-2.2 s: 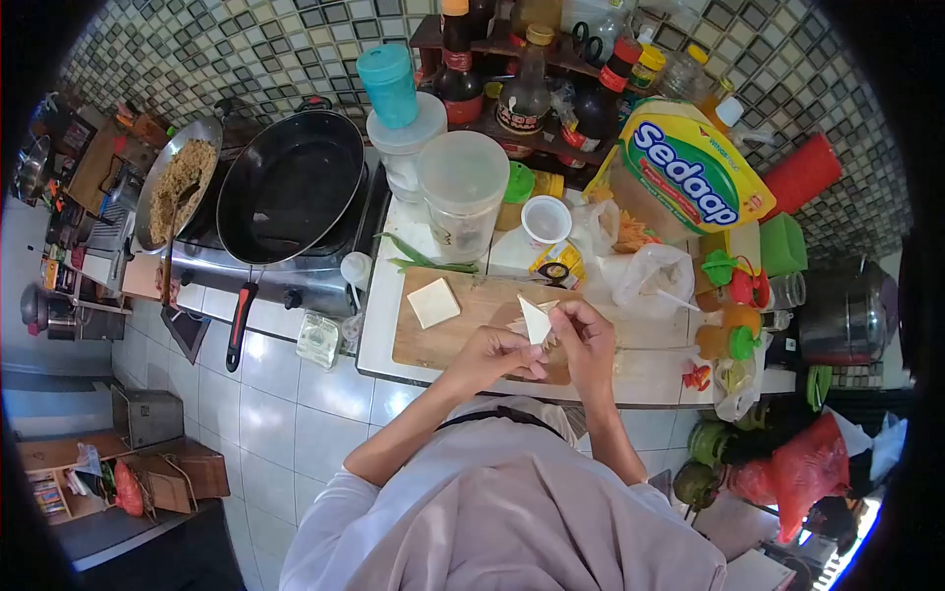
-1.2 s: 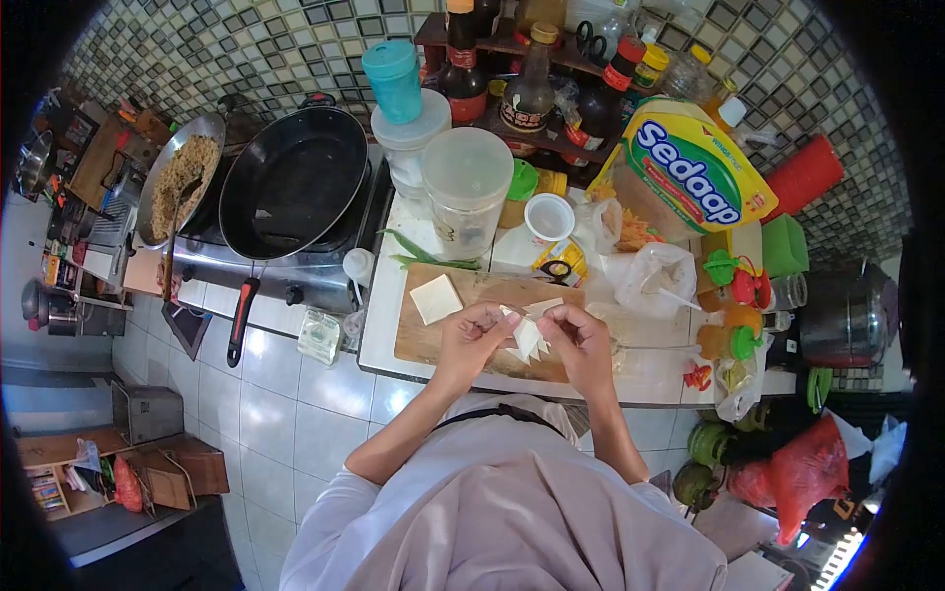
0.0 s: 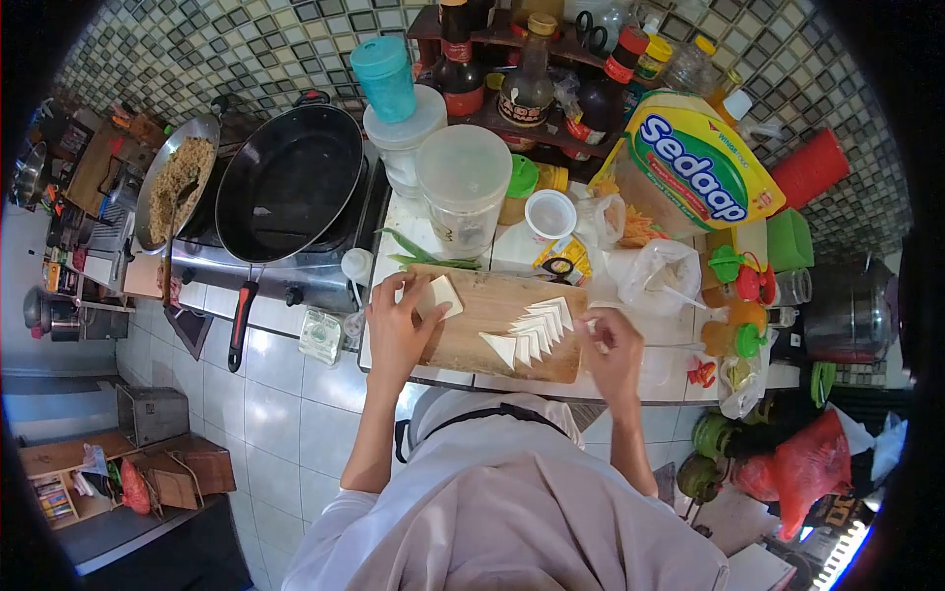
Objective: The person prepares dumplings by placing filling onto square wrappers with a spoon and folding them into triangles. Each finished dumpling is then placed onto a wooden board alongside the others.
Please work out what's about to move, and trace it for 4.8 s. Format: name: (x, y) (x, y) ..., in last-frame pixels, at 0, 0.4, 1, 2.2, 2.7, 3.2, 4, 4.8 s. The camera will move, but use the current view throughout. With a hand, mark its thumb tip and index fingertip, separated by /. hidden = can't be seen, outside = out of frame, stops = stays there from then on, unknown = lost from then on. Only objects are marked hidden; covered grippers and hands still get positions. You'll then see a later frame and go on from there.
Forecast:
square dumpling wrapper: (440, 298) (443, 296) (449, 295) (480, 308) (503, 317) (519, 320) (563, 330) (558, 326)
long metal spoon: (660, 346) (660, 346) (658, 343) (663, 348) (668, 344) (670, 344) (650, 353) (637, 359)
left hand: (441, 309)/(424, 281) (437, 304)/(426, 294) (430, 292)/(425, 282) (462, 297)/(462, 292) (489, 311)/(492, 304) (501, 317)/(508, 305) (543, 316)/(554, 308) (535, 315)/(545, 309)
right hand: (576, 331)/(583, 324) (688, 349)/(697, 344) (687, 337)/(671, 341) (705, 341)/(690, 347) (715, 340)/(698, 344) (715, 344)/(700, 346) (709, 377)/(679, 361) (683, 395)/(657, 374)

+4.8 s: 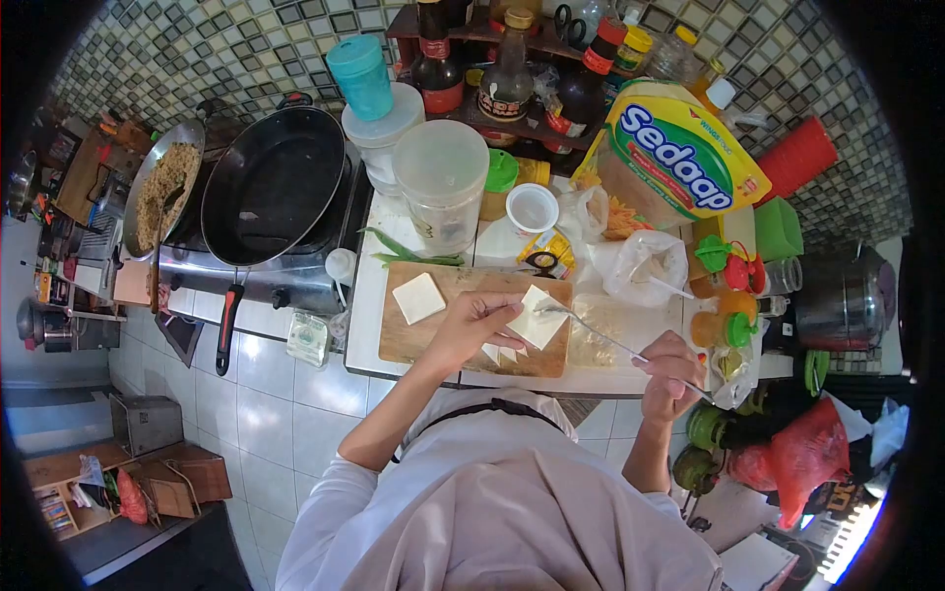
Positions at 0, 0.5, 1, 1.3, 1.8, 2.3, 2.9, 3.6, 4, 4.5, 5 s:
long metal spoon: (620, 347) (624, 344) (621, 344) (632, 340) (661, 318) (640, 339) stops
left hand: (517, 308)/(528, 302) (521, 309)/(531, 301) (522, 311)/(532, 305) (521, 310)/(530, 304) (515, 308)/(528, 302) (505, 297)/(516, 288) (511, 311)/(526, 302) (528, 329)/(540, 307) (530, 339)/(540, 313) (521, 332)/(534, 315) (514, 316)/(525, 315)
right hand: (671, 384)/(643, 364) (674, 391)/(645, 368) (673, 382)/(647, 364) (698, 389)/(669, 366) (727, 337)/(703, 329) (677, 343)/(690, 341) (542, 351)/(549, 346) (553, 333)/(562, 322) (549, 325)/(559, 311) (538, 327)/(547, 321) (536, 321)/(545, 321)

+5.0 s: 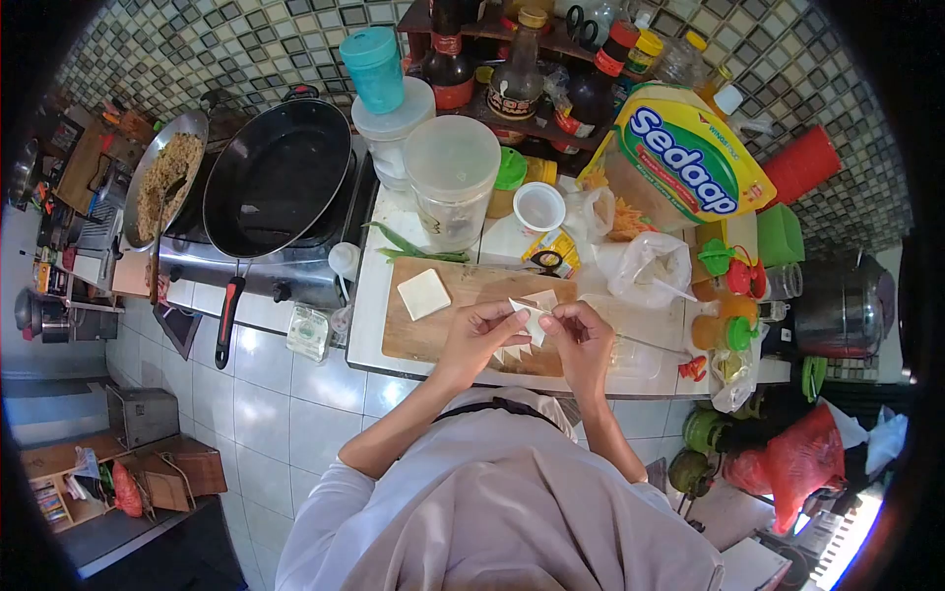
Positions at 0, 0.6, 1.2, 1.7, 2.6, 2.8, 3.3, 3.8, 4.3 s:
square dumpling wrapper: (530, 318) (528, 322) (529, 325) (535, 314) (535, 315) (539, 315) (526, 322) (515, 334) (493, 339)
left hand: (521, 314)/(532, 313) (520, 307)/(531, 309) (515, 303)/(530, 304) (531, 324)/(543, 324) (533, 346)/(542, 351) (535, 350)/(544, 356) (535, 349)/(540, 343) (521, 337)/(527, 334) (487, 330)/(492, 323)
right hand: (542, 320)/(551, 320) (539, 323)/(546, 326) (542, 331)/(550, 332) (550, 321)/(555, 328) (552, 319)/(556, 329) (555, 317)/(561, 328) (543, 325)/(549, 336) (531, 333)/(539, 342) (506, 338)/(517, 340)

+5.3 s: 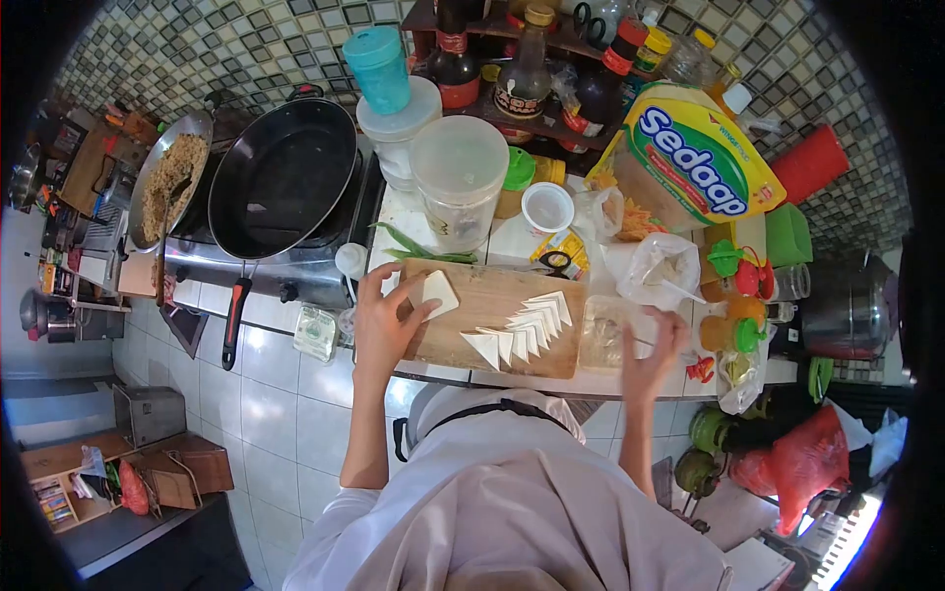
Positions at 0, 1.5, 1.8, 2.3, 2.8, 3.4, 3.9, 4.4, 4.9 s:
square dumpling wrapper: (439, 294) (431, 283) (440, 287) (468, 300) (532, 314) (576, 319) (559, 308) stops
long metal spoon: (639, 341) (661, 339) (643, 340) (646, 337) (677, 340) (693, 345) (643, 358) (635, 363) (629, 361)
left hand: (433, 305)/(421, 280) (414, 278)/(417, 268) (423, 278)/(430, 270) (464, 307)/(463, 281) (522, 317)/(529, 295) (561, 315)/(578, 298) (534, 305)/(552, 284) stops
right hand: (626, 329)/(646, 310) (701, 339)/(686, 338) (685, 335)/(671, 335) (687, 333)/(671, 334) (719, 341)/(707, 338) (754, 365)/(738, 353) (704, 397)/(676, 376) (674, 415)/(661, 384) (672, 413)/(659, 391)

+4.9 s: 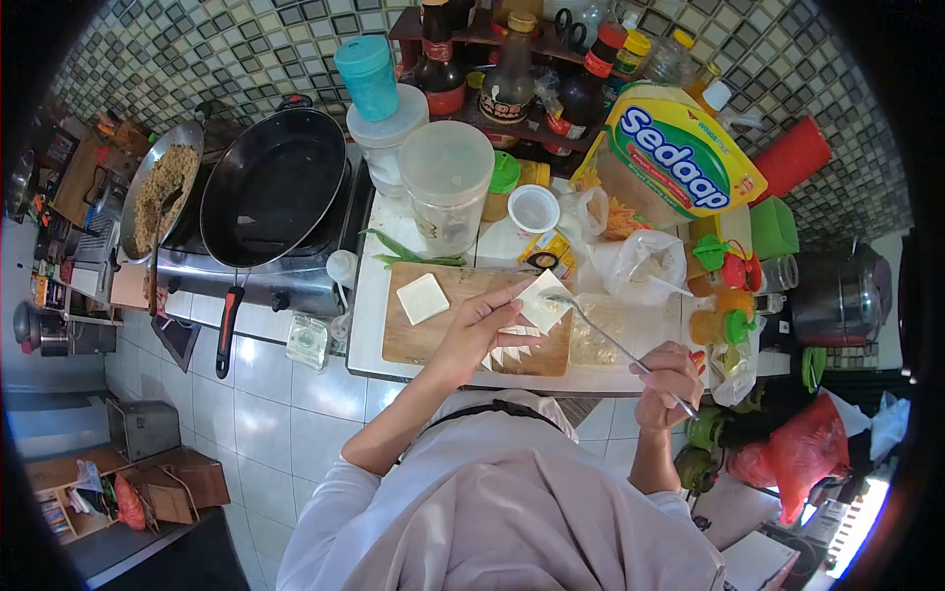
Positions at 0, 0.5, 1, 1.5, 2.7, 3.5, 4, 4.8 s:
square dumpling wrapper: (545, 301) (547, 301) (545, 298) (524, 274) (537, 305) (531, 310) stops
long metal spoon: (617, 346) (626, 343) (657, 322) (642, 339) stops
left hand: (520, 304)/(537, 287) (521, 302)/(538, 283) (517, 300)/(533, 280) (495, 280)/(513, 264) (533, 326)/(539, 298) (527, 312)/(539, 307) (525, 310)/(528, 324) (507, 301)/(526, 312)
right hand: (665, 398)/(650, 378) (661, 398)/(650, 380) (723, 360)/(701, 347) (677, 340)/(683, 337) (553, 321)/(562, 311) (547, 311)/(554, 310) (546, 312)/(552, 307) (541, 317)/(545, 325)

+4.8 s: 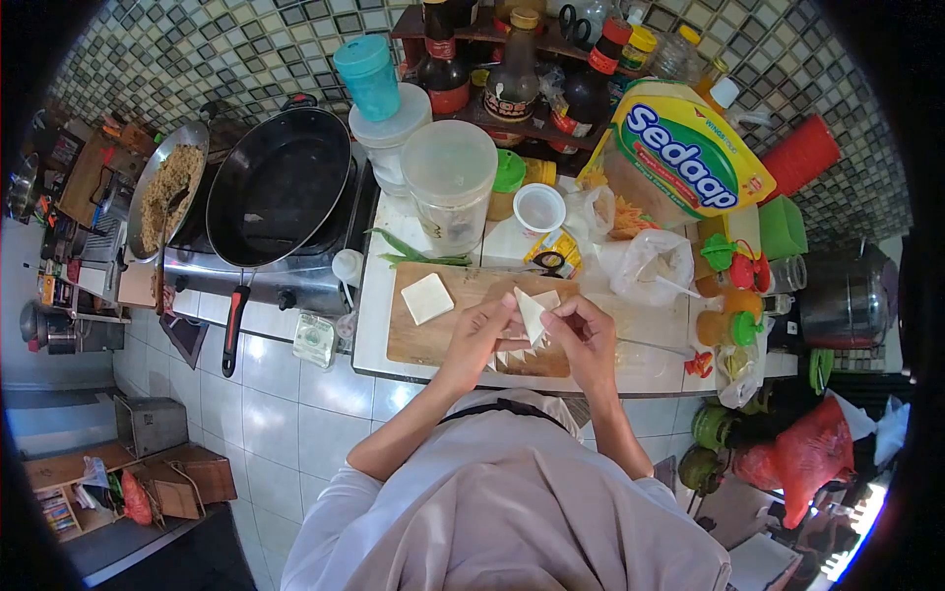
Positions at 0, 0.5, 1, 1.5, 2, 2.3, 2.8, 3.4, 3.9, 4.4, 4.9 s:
square dumpling wrapper: (530, 315) (533, 314) (538, 317) (480, 348) (469, 345) stops
square dumpling wrapper: (427, 298) (427, 298) (427, 298) (427, 298) (427, 298) (432, 297) (427, 277) (441, 293) (473, 301) (508, 314) (507, 314)
long metal spoon: (644, 344) (644, 344) (644, 344) (644, 344) (644, 344) (644, 344) (647, 346) (630, 335) (631, 333) (634, 322) (635, 335)
left hand: (511, 302)/(530, 313) (535, 339)/(546, 342) (539, 350)/(547, 353) (419, 295)/(406, 274) (428, 310)/(413, 280) (425, 306)/(410, 292) (411, 270)/(415, 260) (426, 284)/(436, 276) (454, 293)/(465, 284) (498, 312)/(505, 294) (493, 311)/(504, 293)
right hand: (545, 319)/(549, 326) (553, 317)/(557, 325) (558, 320)/(562, 326) (495, 353)/(502, 348) (476, 354)/(484, 326) (566, 325)/(583, 295) (673, 361)/(681, 351) (676, 328)/(658, 329) (684, 329)/(668, 330) (679, 325)/(660, 328) (678, 330)/(664, 335)

